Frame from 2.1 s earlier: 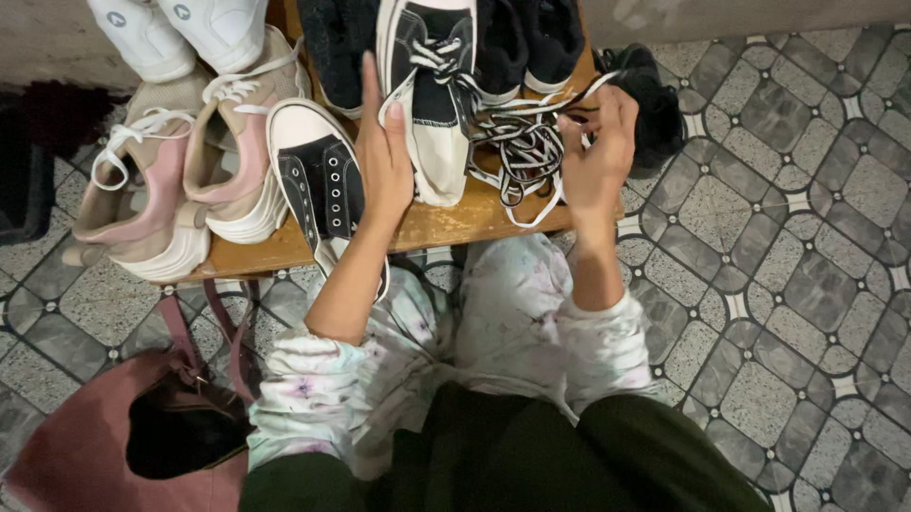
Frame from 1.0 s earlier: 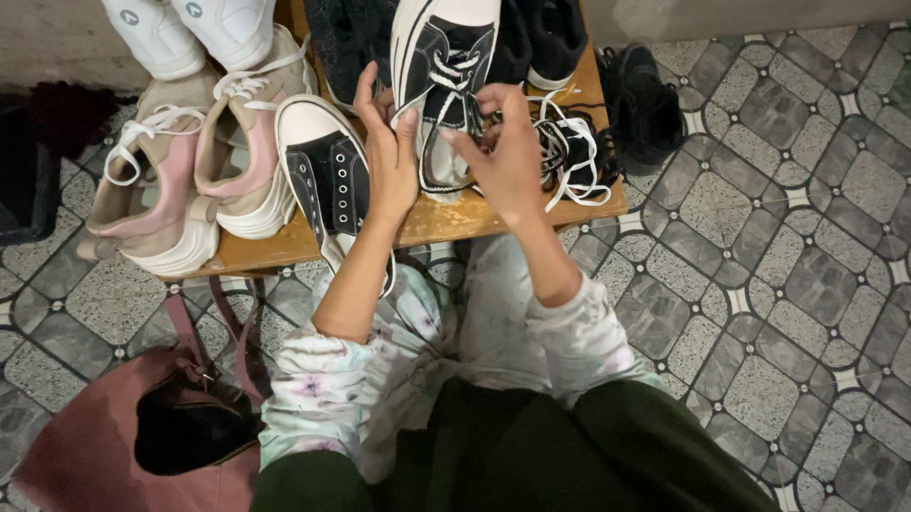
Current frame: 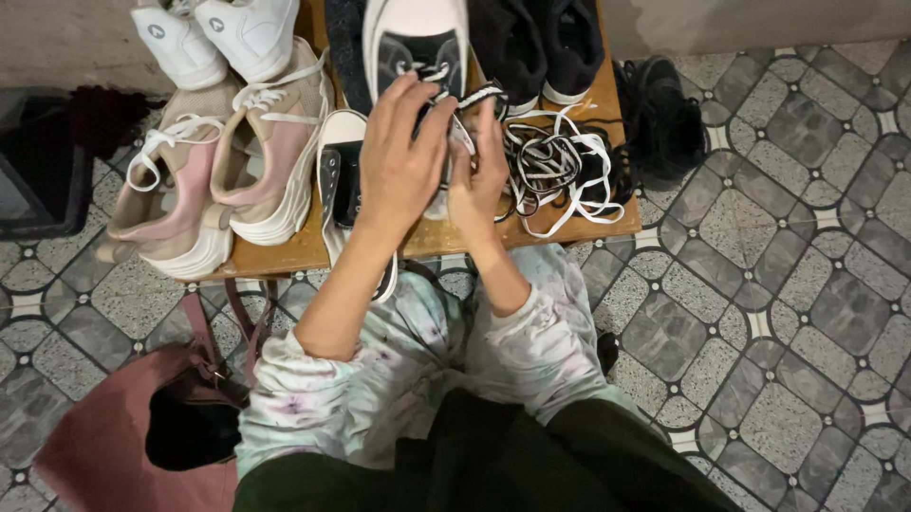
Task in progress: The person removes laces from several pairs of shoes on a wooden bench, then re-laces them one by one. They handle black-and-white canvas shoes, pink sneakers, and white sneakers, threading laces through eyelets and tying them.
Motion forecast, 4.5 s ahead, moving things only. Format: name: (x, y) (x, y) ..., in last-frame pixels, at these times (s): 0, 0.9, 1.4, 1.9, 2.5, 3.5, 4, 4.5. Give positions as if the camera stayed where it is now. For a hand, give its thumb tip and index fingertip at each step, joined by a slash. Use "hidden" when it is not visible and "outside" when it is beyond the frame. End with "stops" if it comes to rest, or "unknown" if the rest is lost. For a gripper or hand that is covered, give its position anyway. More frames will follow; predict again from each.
black-and-white canvas shoe: (419, 88) (412, 101) (424, 94) (437, 93) (437, 91) (426, 98) (413, 90) (424, 81)
black-and-white shoelace: (434, 75) (412, 112) (426, 94) (423, 97) (435, 105) (435, 86) (427, 70) (458, 88)
left hand: (441, 131)/(446, 99) (384, 170)/(370, 155) (434, 166)/(423, 163) (364, 165)/(362, 158) (411, 204)/(402, 196) (426, 132)/(358, 60) (398, 122)/(343, 71) (433, 124)/(433, 75)
right hand: (461, 142)/(489, 94) (463, 136)/(462, 116) (470, 140)/(467, 109) (477, 135)/(474, 106) (481, 136)/(481, 105) (525, 101)/(520, 86) (493, 122)/(499, 100) (452, 124)/(492, 62)

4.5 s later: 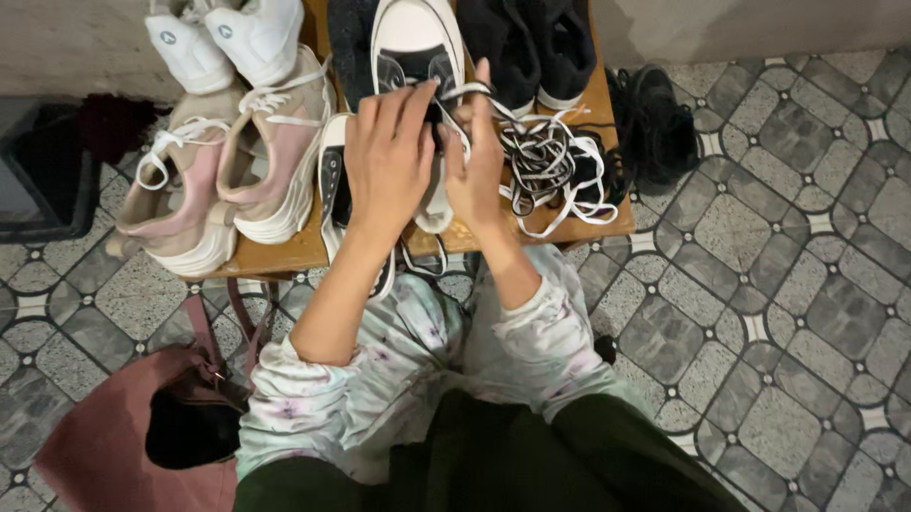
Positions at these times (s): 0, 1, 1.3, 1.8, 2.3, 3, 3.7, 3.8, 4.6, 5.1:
black-and-white canvas shoe: (420, 88) (412, 133) (404, 121) (454, 113) (439, 114) (456, 118) (440, 118) (434, 119) (426, 118) (422, 115)
black-and-white shoelace: (453, 94) (417, 150) (432, 134) (436, 149) (435, 142) (452, 118) (480, 105) (467, 106) (503, 93) (412, 118)
left hand: (429, 129)/(428, 82) (375, 175)/(375, 158) (434, 169)/(434, 160) (366, 197)/(368, 174) (427, 200)/(422, 194) (441, 160)/(386, 76) (421, 153)/(372, 83) (414, 152)/(363, 82) (414, 155)/(356, 88) (417, 165)/(362, 92)
right hand: (448, 129)/(486, 69) (462, 155)/(464, 137) (460, 159)/(462, 138) (491, 141)/(498, 120) (480, 149)/(490, 118) (489, 143)/(501, 118) (534, 101)/(541, 94) (522, 109)/(530, 90) (614, 75)/(606, 78) (426, 129)/(431, 117)

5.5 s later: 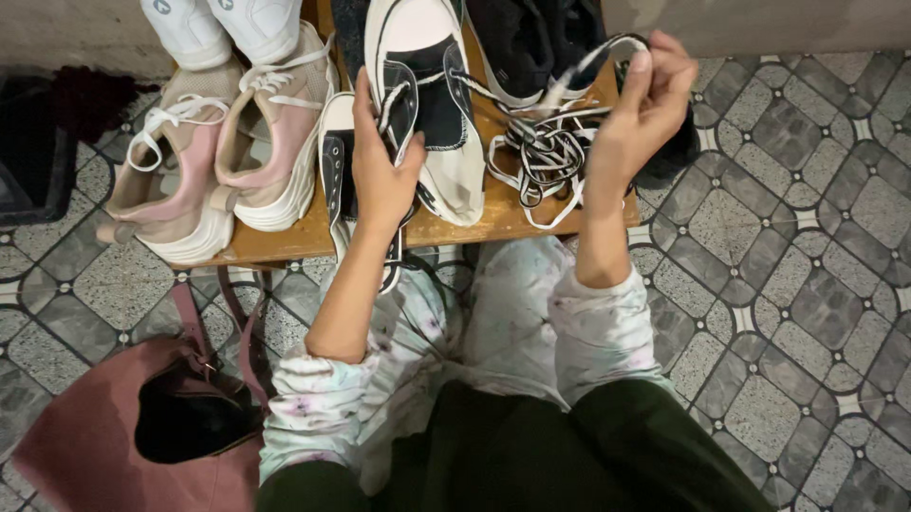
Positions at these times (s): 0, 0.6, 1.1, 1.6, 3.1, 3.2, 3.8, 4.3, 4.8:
black-and-white canvas shoe: (427, 100) (437, 105) (435, 96) (437, 101) (444, 97) (440, 96) (515, 107) (376, 222) (376, 227)
black-and-white canvas shoe: (339, 171) (339, 171) (339, 171) (339, 171) (339, 171) (339, 171) (387, 184) (402, 166) (398, 168)
black-and-white shoelace: (498, 97) (446, 85) (517, 83) (514, 61) (549, 141) stops
left hand: (418, 138)/(360, 70) (427, 142)/(368, 70) (421, 134)/(363, 64) (419, 137)/(361, 68) (447, 136)/(375, 56) (452, 150)/(375, 64) (394, 242)/(371, 201) (300, 224)/(295, 200) (362, 243)/(308, 221)
right hand: (625, 56)/(622, 59) (475, 95)/(485, 88) (604, 118)/(612, 110) (581, 67)/(584, 69) (477, 165)/(500, 109) (480, 167)/(499, 115) (533, 156)/(537, 134) (424, 210)/(426, 198) (413, 219)/(431, 175)

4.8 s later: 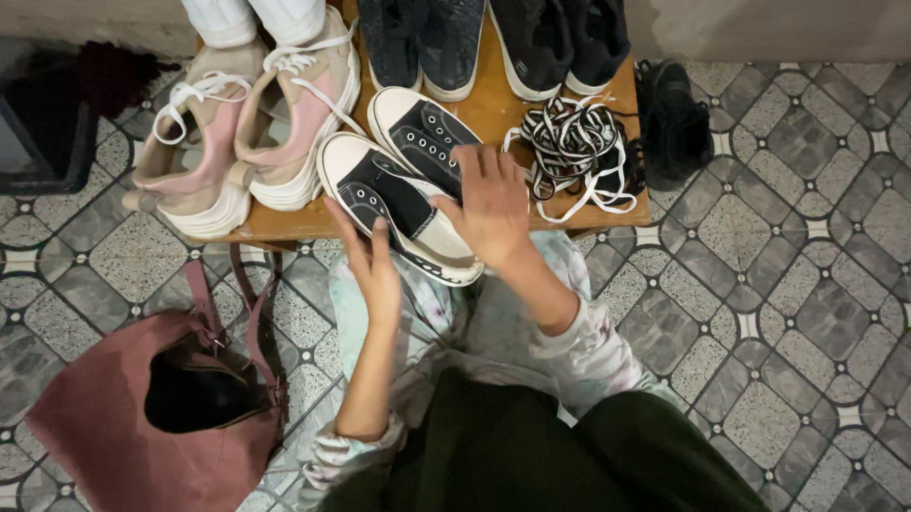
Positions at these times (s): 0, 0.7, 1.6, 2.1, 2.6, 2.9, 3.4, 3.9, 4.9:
black-and-white canvas shoe: (396, 206) (401, 208) (398, 204) (407, 200) (405, 200) (475, 201) (525, 102) (494, 67) (430, 11)
black-and-white canvas shoe: (426, 145) (433, 142) (432, 138) (459, 146) (459, 146) (498, 131) (588, 52) (573, 31) outside
pink and beige sneaker: (195, 146) (195, 146) (174, 124) (197, 126) stops
dark grey knit shoe: (390, 43) (390, 43) (390, 43) (390, 43) (390, 43) (390, 43) outside outside outside
dark grey knit shoe: (450, 46) (450, 46) (450, 46) (450, 46) (450, 46) (450, 46) (448, 2) outside outside
left hand: (380, 222)/(328, 197) (298, 209)/(278, 188) (197, 185)/(164, 155) (216, 195)/(164, 171) (280, 147)/(255, 108) (391, 69)/(382, 47) (423, 26)/(408, 3) (417, 23)/outside (388, 29)/(386, 2)
right hand: (433, 200)/(454, 157) (440, 195)/(453, 144) (438, 197)/(450, 141) (445, 201)/(447, 165) (443, 203)/(442, 166) (521, 197)/(516, 161) (579, 114)/(588, 76) (559, 74)/(567, 34) (469, 15)/outside

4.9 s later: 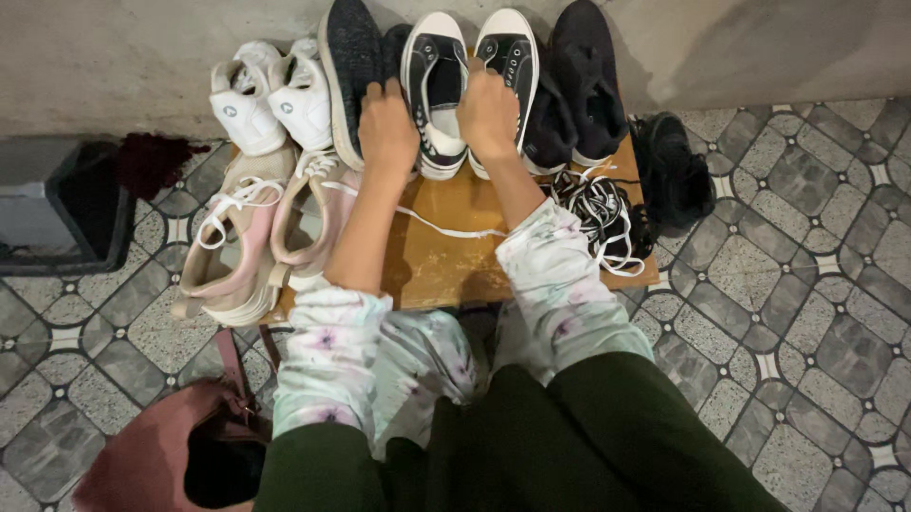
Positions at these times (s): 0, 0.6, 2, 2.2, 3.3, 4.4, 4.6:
black-and-white canvas shoe: (508, 71) (497, 78) (498, 109) stops
pink and beige sneaker: (236, 239) (236, 239) (236, 239) (236, 239) (122, 364) (380, 323) (373, 332)
white sneaker: (246, 102) (236, 85) (258, 81) (242, 98) (228, 150) stops
white sneaker: (302, 97) (302, 97) (301, 70) (288, 87) (279, 129) stops
dark grey knit shoe: (350, 71) (353, 115) stops
dark grey knit shoe: (397, 57) (390, 121) stops
white shoelace: (238, 201) (238, 201) (238, 201) (238, 201) (109, 321) (387, 322) (376, 330)
left hand: (398, 114)/(395, 92) (275, 137)/(246, 105) (262, 119)/(258, 75) (253, 158)/(208, 101) (129, 441)/(70, 419) (331, 397)/(317, 406) (333, 409)/(316, 415)
right hand: (473, 96)/(474, 74) (444, 131)/(439, 105) (289, 128)/(281, 75) (294, 136)/(287, 78) (316, 267)/(320, 235) (410, 174)/(394, 152) (396, 168)/(379, 149)

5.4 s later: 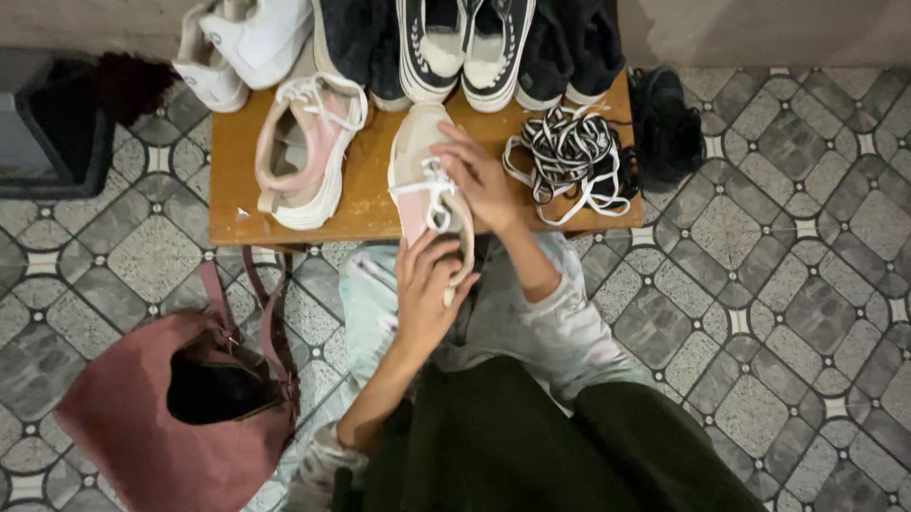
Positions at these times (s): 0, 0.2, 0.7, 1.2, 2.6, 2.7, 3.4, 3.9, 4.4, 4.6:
white shoelace: (431, 192) (435, 176) (436, 177) (443, 170) (464, 180) (465, 183) (403, 201) (394, 208) (451, 174) (448, 177)
left hand: (476, 275)/(457, 267) (470, 303)/(451, 235) (432, 209)/(411, 160) (444, 195)/(431, 170) (441, 189)/(433, 169) (440, 191)/(432, 167) (340, 208)/(344, 199) (319, 237)/(310, 207) (462, 194)/(450, 188) (439, 206)/(434, 204)
right hand: (448, 163)/(439, 152) (471, 161)/(464, 148) (459, 215)/(466, 158) (468, 199)/(475, 156) (574, 181)/(573, 137) (549, 185)/(550, 142) (466, 197)/(488, 152) (465, 194)/(483, 155) (484, 201)/(483, 175) (489, 206)/(487, 179)

